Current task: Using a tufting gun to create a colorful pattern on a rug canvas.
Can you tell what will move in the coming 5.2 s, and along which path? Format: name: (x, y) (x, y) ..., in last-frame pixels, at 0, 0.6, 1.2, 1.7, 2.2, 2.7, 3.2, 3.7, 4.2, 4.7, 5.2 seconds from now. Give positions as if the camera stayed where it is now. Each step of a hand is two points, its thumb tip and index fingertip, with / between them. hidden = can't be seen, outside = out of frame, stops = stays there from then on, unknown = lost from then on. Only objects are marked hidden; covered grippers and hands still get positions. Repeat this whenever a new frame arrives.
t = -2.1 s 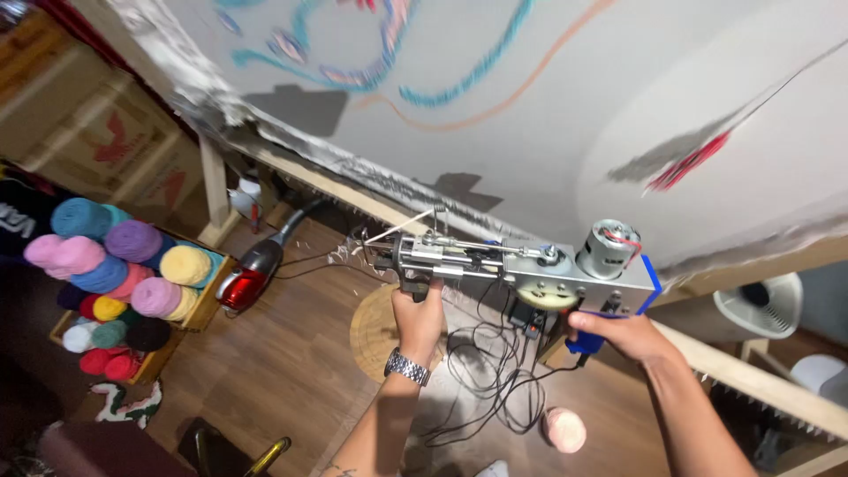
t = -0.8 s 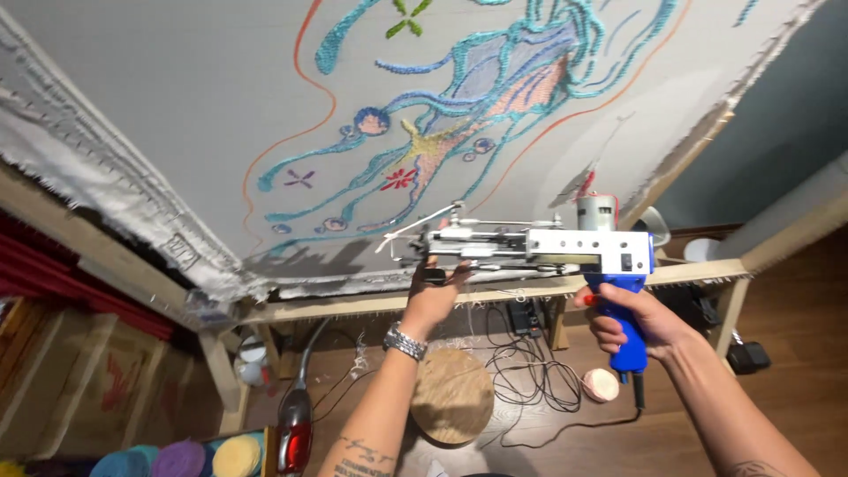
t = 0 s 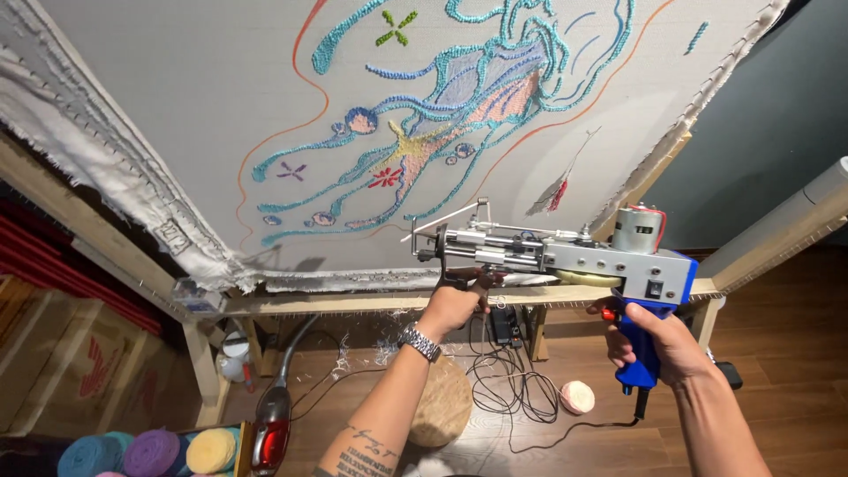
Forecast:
silver and blue tufting gun: (580, 260) (595, 239) (501, 204) (444, 194) (440, 189) (437, 206) (427, 208) (421, 199) (421, 201) (420, 194) (401, 172)
pale pink yarn strand: (444, 217) (494, 160) (452, 131) (407, 134) (399, 130) (421, 138) (422, 142) (416, 135) stops
left hand: (485, 286)/(489, 297) (511, 226)/(504, 235) (445, 174)/(436, 200) (396, 174)/(388, 194) (392, 168)/(384, 192) (387, 165)/(372, 181) (381, 164)/(366, 178) (378, 164)/(363, 178) (378, 164)/(360, 178) (376, 161)/(358, 175) (369, 130)/(358, 135)
right hand: (630, 309)/(612, 316) (615, 296)/(616, 294) (501, 254)/(502, 251) (448, 244)/(448, 244) (427, 228)/(424, 217) (435, 274)/(447, 270) (422, 281)/(429, 280) (404, 247)/(406, 242) (403, 248)/(407, 239) (402, 242)/(403, 242) (380, 215)/(387, 208)

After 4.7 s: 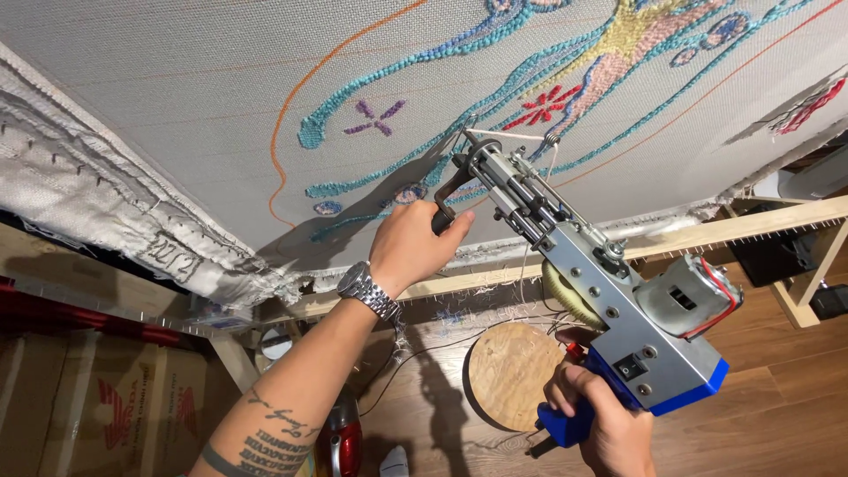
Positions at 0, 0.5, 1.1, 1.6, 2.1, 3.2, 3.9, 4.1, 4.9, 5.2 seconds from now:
silver and blue tufting gun: (590, 278) (528, 235) (531, 250) (536, 246) (543, 244) (550, 240) (619, 298) (626, 306) (628, 305) (634, 303)
pale pink yarn strand: (509, 134) (512, 124) (532, 141) (542, 145) (547, 136) (572, 138) (559, 132) (563, 136) (565, 145) (574, 143)
left hand: (466, 219)/(437, 252) (426, 155)/(402, 165) (418, 143)/(391, 150) (419, 136)/(391, 148) (427, 135)/(399, 141) (440, 130)/(412, 138) (507, 222)/(494, 220) (510, 209)/(500, 206) (459, 141)/(461, 142) (487, 129)/(478, 129)
right hand: (575, 376)/(580, 378) (519, 335)/(526, 316) (490, 329)/(486, 294) (498, 328)/(507, 297) (502, 326)/(508, 299) (512, 325)/(511, 299) (593, 393)/(597, 376) (605, 398)/(604, 370) (613, 405)/(616, 371) (618, 404)/(624, 376)

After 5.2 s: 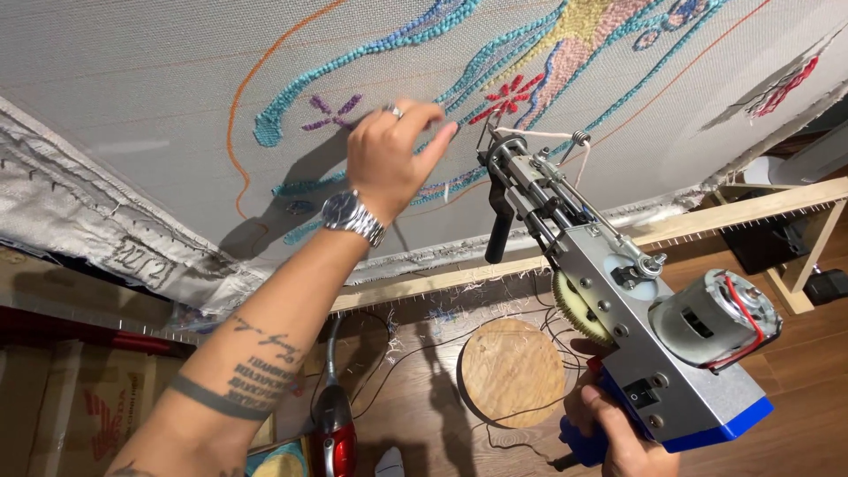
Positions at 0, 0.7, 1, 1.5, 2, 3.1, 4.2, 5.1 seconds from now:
silver and blue tufting gun: (606, 294) (606, 297) (602, 296) (594, 296) (594, 295) (591, 297) (586, 294) (516, 263)
pale pink yarn strand: (538, 134) (539, 143) (535, 143) (526, 146) (522, 144) (510, 144) (464, 167) (414, 114)
left hand: (447, 123)/(438, 123) (436, 94)/(434, 91) (437, 90)/(435, 87) (440, 115)/(423, 101) (418, 104)/(414, 103) (438, 64)/(441, 59) (514, 253)/(513, 226) (449, 236)/(454, 229)
right hand: (592, 398)/(598, 369) (595, 402)/(601, 368) (594, 401)/(603, 369) (588, 399)/(593, 375) (590, 399)/(597, 373) (588, 403)/(594, 368) (620, 403)/(618, 405) (507, 351)/(500, 352)

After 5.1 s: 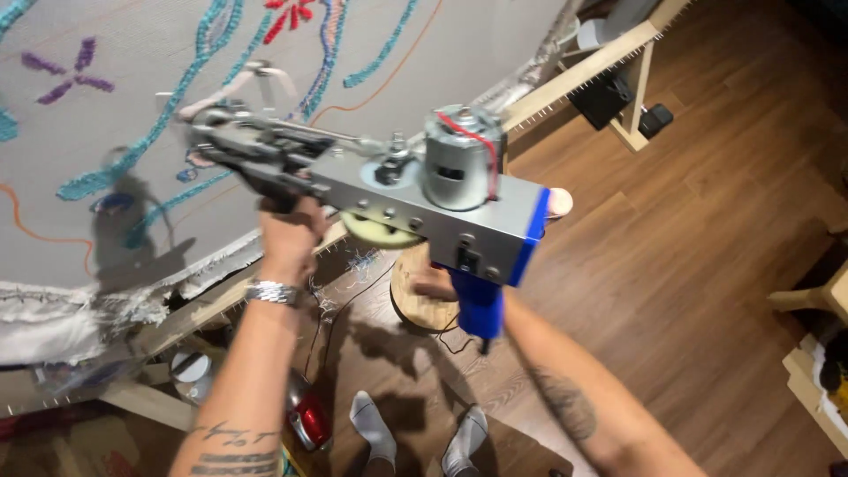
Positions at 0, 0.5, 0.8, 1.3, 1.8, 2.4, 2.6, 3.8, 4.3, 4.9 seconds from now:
silver and blue tufting gun: (384, 199) (360, 235) (391, 234) (390, 204) (449, 195) (444, 184) (452, 179) (426, 172) (411, 161) (401, 155)
pale pink yarn strand: (219, 91) (586, 152) outside (228, 134) (295, 92) (294, 88) (300, 97) (284, 72) (272, 62) (260, 58)
left hand: (310, 199)/(311, 191) (315, 217)/(315, 212) (324, 213)/(324, 210) (312, 200)/(308, 201) (324, 180)/(327, 181) (329, 189)/(327, 188) (348, 190)/(337, 170) (330, 168)/(331, 178) (321, 159)/(321, 173) (313, 156)/(311, 170)
right hand: (415, 281)/(416, 286) (705, 86)/(702, 76) outside (499, 264)/(454, 201) (461, 259)/(457, 243) (461, 258)/(460, 241) (468, 259)/(450, 245) (443, 251)/(436, 238) (430, 244)/(425, 228) (422, 238)/(416, 218)

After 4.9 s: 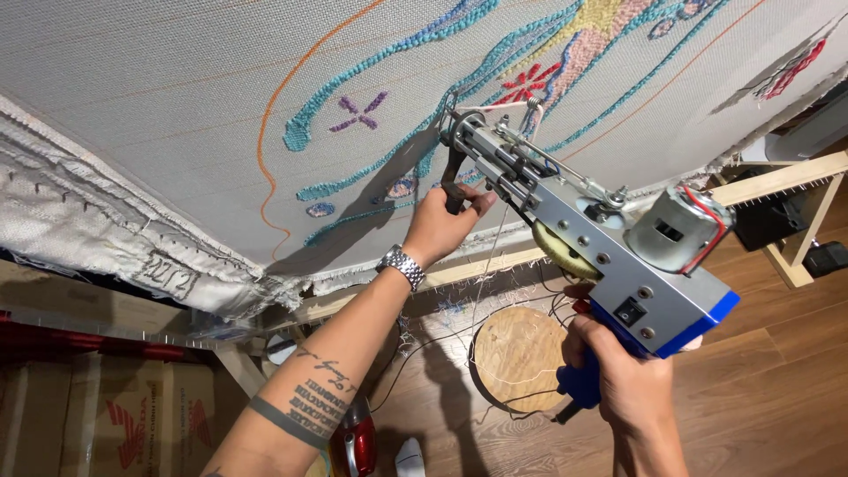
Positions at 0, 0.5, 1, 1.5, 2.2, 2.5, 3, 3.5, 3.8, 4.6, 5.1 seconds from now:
silver and blue tufting gun: (583, 232) (514, 208) (507, 207) (511, 203) (518, 210) (528, 206) (586, 227) (621, 244) (652, 233) (657, 254) (613, 249)
pale pink yarn strand: (490, 107) (482, 109) (497, 103) (505, 105) (514, 104) (519, 94) (498, 81) (523, 87) (543, 48) (538, 81) (505, 114)
left hand: (490, 200)/(477, 210) (418, 165)/(395, 174) (389, 141)/(379, 143) (394, 135)/(381, 135) (408, 127)/(386, 134) (402, 126)/(386, 142) (474, 200)/(496, 167) (538, 201)/(533, 215) (550, 189)/(553, 194) (542, 221)/(539, 225) (515, 231)/(517, 239)
right hand: (582, 322)/(580, 299) (524, 303)/(536, 275) (494, 291)/(494, 277) (497, 290)/(498, 274) (506, 292)/(505, 272) (512, 287)/(516, 266) (583, 324)/(586, 311) (618, 347)/(616, 312) (639, 351)/(636, 321) (644, 357)/(627, 307) (617, 347)/(602, 317)

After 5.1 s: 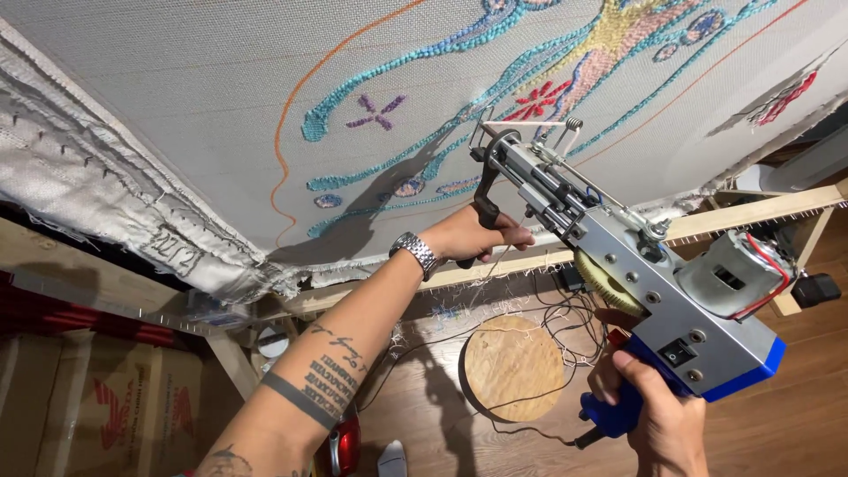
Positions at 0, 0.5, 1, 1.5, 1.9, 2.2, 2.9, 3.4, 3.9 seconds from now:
silver and blue tufting gun: (623, 262) (620, 261) (616, 242) (556, 211) (543, 202) (541, 204) (550, 207) (576, 224) (636, 268)
pale pink yarn strand: (525, 123) (517, 120) (519, 110) (527, 102) (528, 103) (531, 99) (543, 92) (524, 85) (549, 111)
left hand: (526, 239)/(526, 247) (510, 243)/(512, 249) (516, 236)/(510, 239) (478, 177)/(458, 192) (436, 149)/(414, 160) (437, 146)/(414, 157) (445, 137)/(419, 148) (493, 175)/(473, 191) (558, 221)/(567, 224)
right hand: (622, 359)/(608, 329) (612, 351)/(602, 321) (611, 337)/(604, 311) (550, 302)/(558, 280) (525, 290)/(529, 270) (522, 292)/(524, 265) (527, 292)/(529, 268) (563, 320)/(568, 309) (631, 371)/(624, 336)

